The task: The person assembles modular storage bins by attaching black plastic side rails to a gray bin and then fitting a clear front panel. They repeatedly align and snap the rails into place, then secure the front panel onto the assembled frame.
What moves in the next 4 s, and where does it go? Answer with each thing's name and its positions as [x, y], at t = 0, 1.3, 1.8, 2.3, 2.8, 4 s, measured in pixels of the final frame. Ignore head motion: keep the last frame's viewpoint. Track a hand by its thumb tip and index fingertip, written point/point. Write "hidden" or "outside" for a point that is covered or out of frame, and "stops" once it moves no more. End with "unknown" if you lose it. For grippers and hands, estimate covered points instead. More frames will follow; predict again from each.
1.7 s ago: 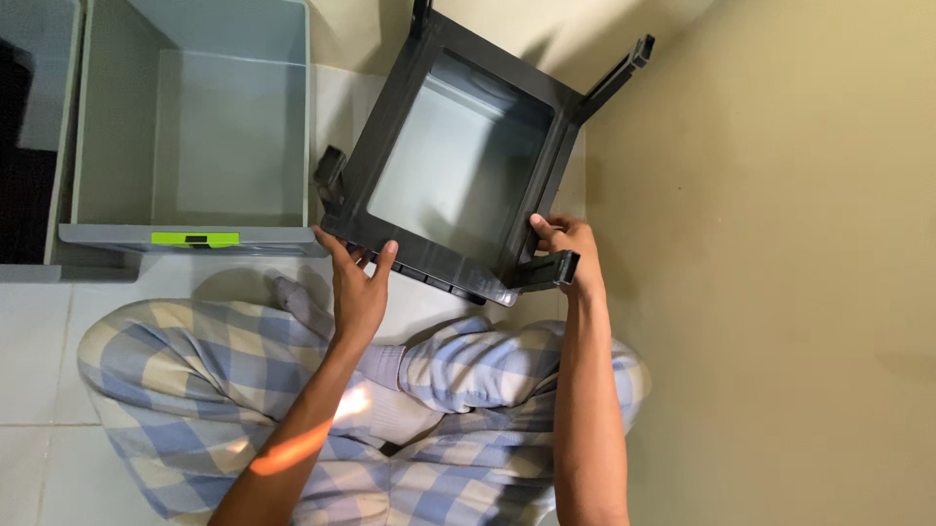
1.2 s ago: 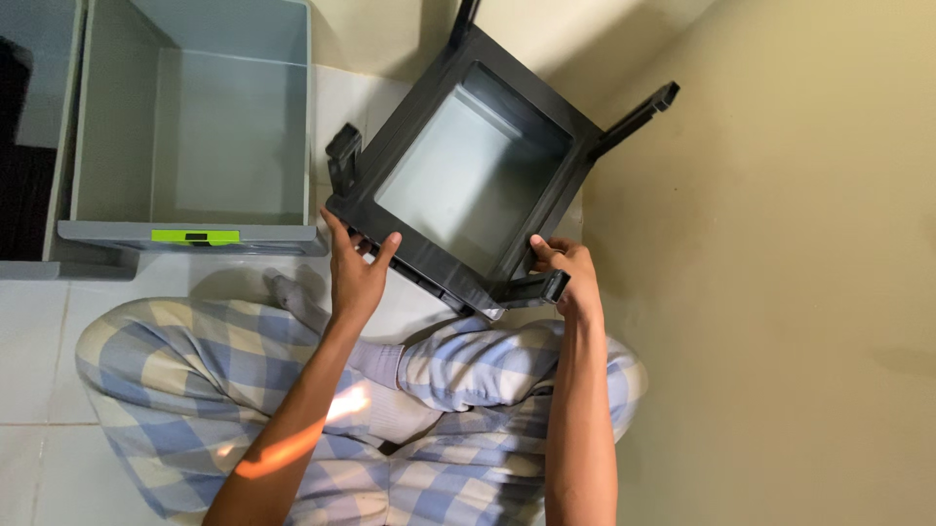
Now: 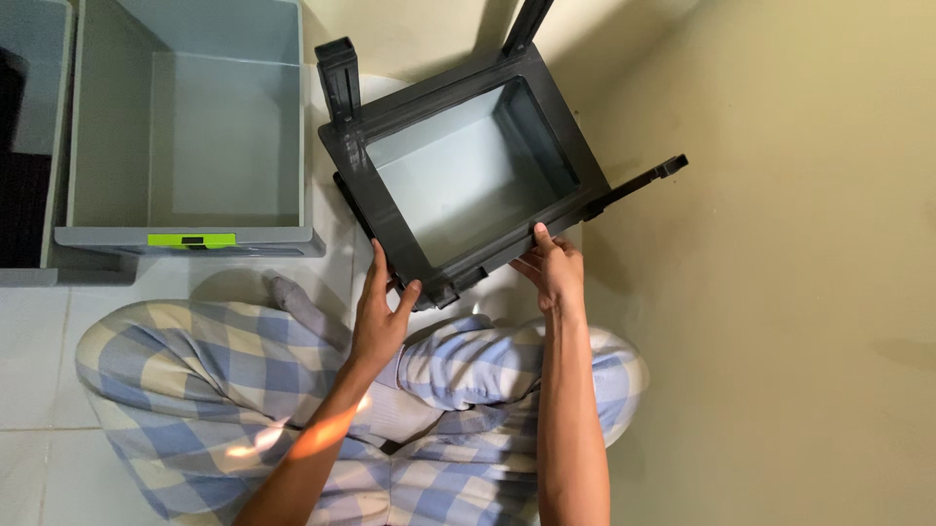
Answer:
left hand: [416, 281]/[374, 236] [394, 282]/[369, 243] [361, 245]/[338, 212] [392, 287]/[362, 257] [396, 278]/[353, 245] [405, 227]/[360, 192]
right hand: [542, 224]/[530, 236] [481, 266]/[483, 229] [452, 265]/[461, 224] [538, 305]/[541, 298] [586, 240]/[586, 239] [533, 265]/[534, 278]

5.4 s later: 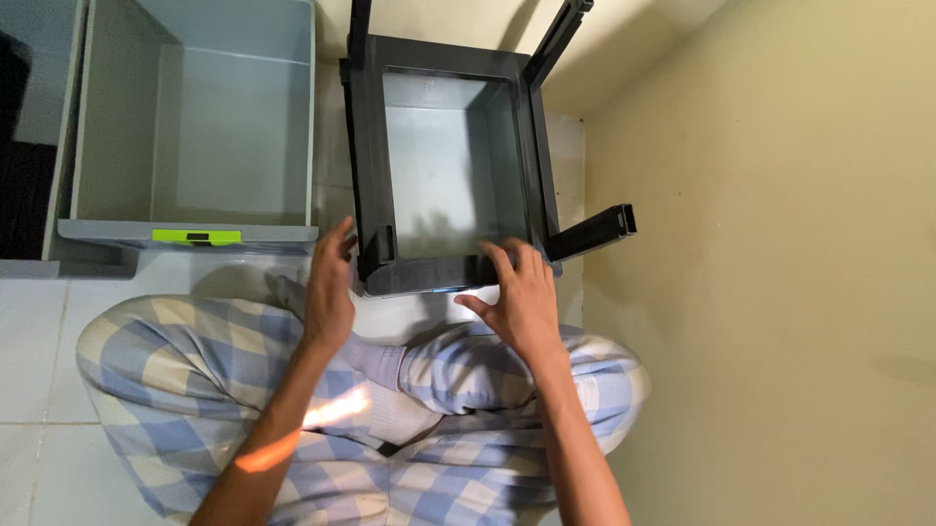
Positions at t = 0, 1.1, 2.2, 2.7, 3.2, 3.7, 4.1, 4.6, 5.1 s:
black frame with four upright rails on a gray bin with blue latch: [450, 165] [451, 139] [449, 143] [451, 140] [455, 139] [455, 139] [459, 150] [458, 142] [458, 142]
left hand: [354, 258]/[346, 215] [366, 217]/[351, 187] outside outside outside [382, 187]/[382, 147] [370, 186]/[373, 169] [338, 204]/[325, 147] [179, 249]/[160, 212]
right hand: [461, 301]/[487, 247] [416, 265]/[450, 215] [592, 22]/outside [601, 15]/outside [582, 40]/outside [584, 203]/[600, 169] [601, 215]/[613, 187] [583, 230]/[622, 189] [282, 295]/[273, 255]

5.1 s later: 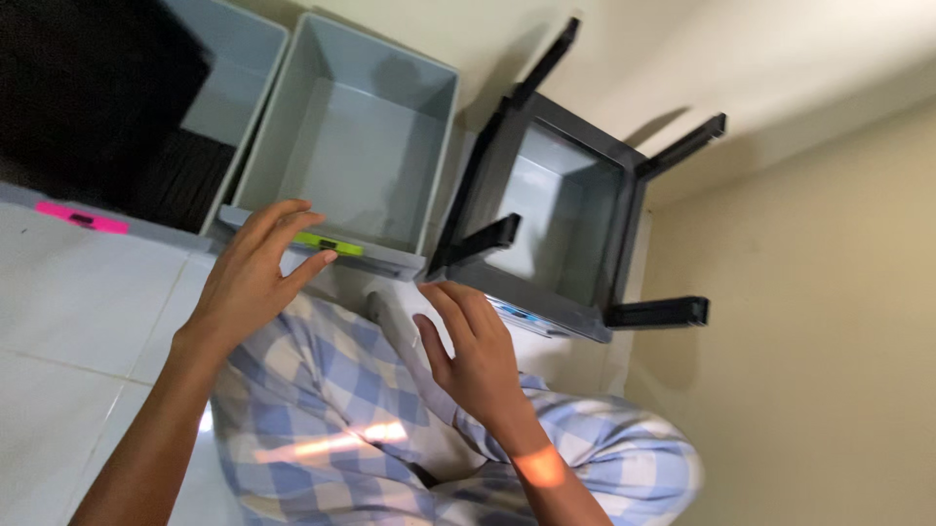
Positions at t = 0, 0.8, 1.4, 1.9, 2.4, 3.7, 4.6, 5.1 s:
gray bin with green latch: [351, 150] [333, 155] [336, 158] [348, 219] [362, 327] outside outside [601, 504]
left hand: [328, 258]/[318, 224] [271, 251]/[272, 228] [270, 227]/[276, 200] [281, 258]/[291, 221] [275, 396]/[284, 337] outside outside outside
right hand: [417, 321]/[425, 286] [369, 271]/[361, 242] [391, 254]/[381, 216] [420, 287]/[414, 237] [455, 409]/[473, 355] outside outside outside

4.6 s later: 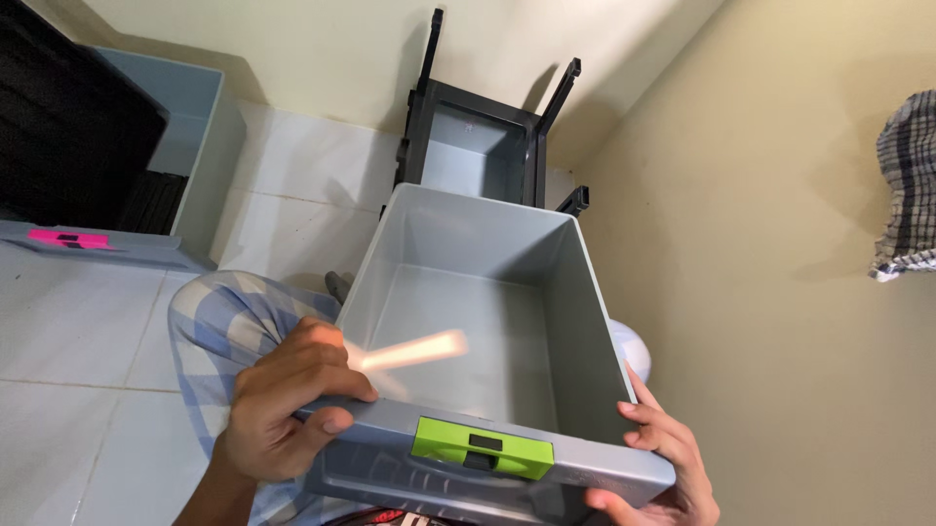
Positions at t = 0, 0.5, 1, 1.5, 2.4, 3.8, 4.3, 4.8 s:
black frame with four upright rails on a gray bin with blue latch: [475, 150] [475, 150] [475, 150] [475, 150] [475, 150] [475, 150] [569, 258] [575, 251]
gray bin with green latch: [475, 336] [492, 311] [488, 290] [495, 257] [492, 204] [490, 164] [478, 181] [477, 177]
left hand: [352, 423]/[362, 393] [394, 415]/[378, 371] [414, 377]/[390, 351] [431, 380]/[406, 330] [437, 319]/[410, 284] [433, 180]/[414, 170] [438, 109]/[434, 84] [416, 96]/[426, 77]
right hand: [591, 495]/[629, 439] [582, 474]/[626, 417] [552, 432]/[602, 382] [545, 394]/[582, 367] [533, 328]/[561, 305] [611, 182]/[610, 181] [568, 97]/[570, 105] [572, 82]/[565, 84]

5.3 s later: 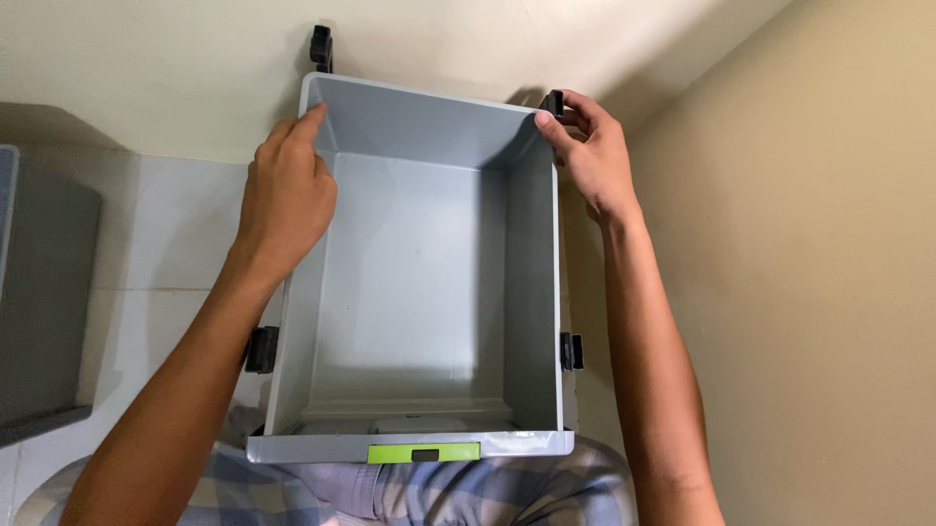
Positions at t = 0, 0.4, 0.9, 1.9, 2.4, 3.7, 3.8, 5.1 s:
black frame with four upright rails on a gray bin with blue latch: [570, 351] [574, 351] [577, 350] [578, 356] [581, 360] [407, 430] [405, 428] [404, 406]
gray bin with green latch: [421, 275] [424, 274] [429, 269] [429, 254] [433, 245] [436, 272] [437, 269] [435, 257]
left hand: [306, 163]/[315, 111] [316, 137]/[325, 93] [334, 95]/[329, 48] [344, 127]/[299, 31] [341, 105]/[304, 39] [313, 422]/[278, 339] [313, 419]/[281, 338] [316, 409]/[282, 343]
right hand: [540, 115]/[549, 98] [540, 115]/[553, 97] [550, 115]/[563, 98] [547, 145]/[578, 106] [550, 133]/[574, 116] [515, 434]/[542, 395] [517, 434]/[544, 387] [502, 415]/[521, 383]

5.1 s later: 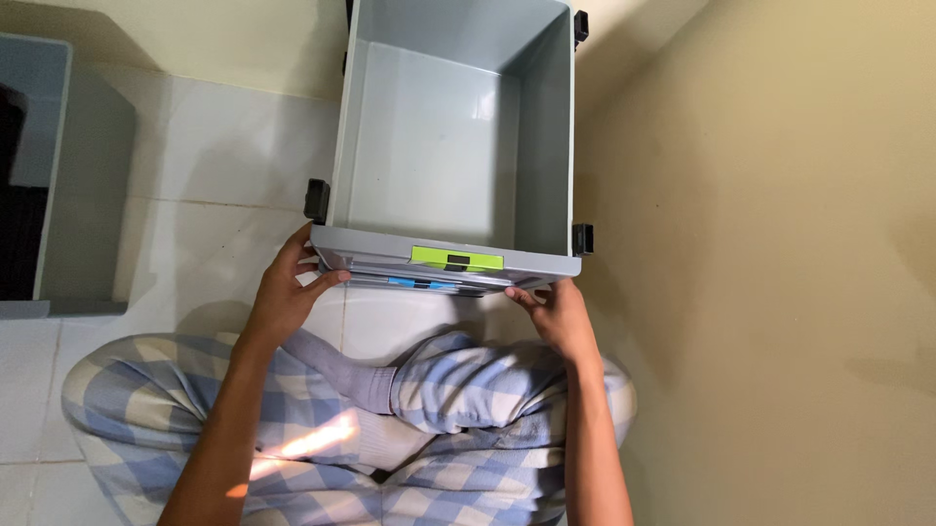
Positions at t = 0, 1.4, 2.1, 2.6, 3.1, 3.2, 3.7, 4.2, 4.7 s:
black frame with four upright rails on a gray bin with blue latch: [424, 285] [411, 289] [399, 279] stops
gray bin with green latch: [453, 143] [442, 144] [420, 131] stops
left hand: [350, 276]/[320, 221] [328, 273]/[306, 239] [317, 270]/[293, 241] [316, 272]/[281, 237] [312, 270]/[288, 240] [314, 271]/[288, 240] [320, 270]/[285, 236] [320, 270]/[287, 238] [308, 270]/[282, 239]
right hand: [510, 289]/[527, 267] [490, 300]/[500, 285] [479, 281]/[499, 277] [478, 283]/[498, 279] [476, 282]/[498, 276] [475, 283]/[498, 267] [481, 283]/[491, 281] stops

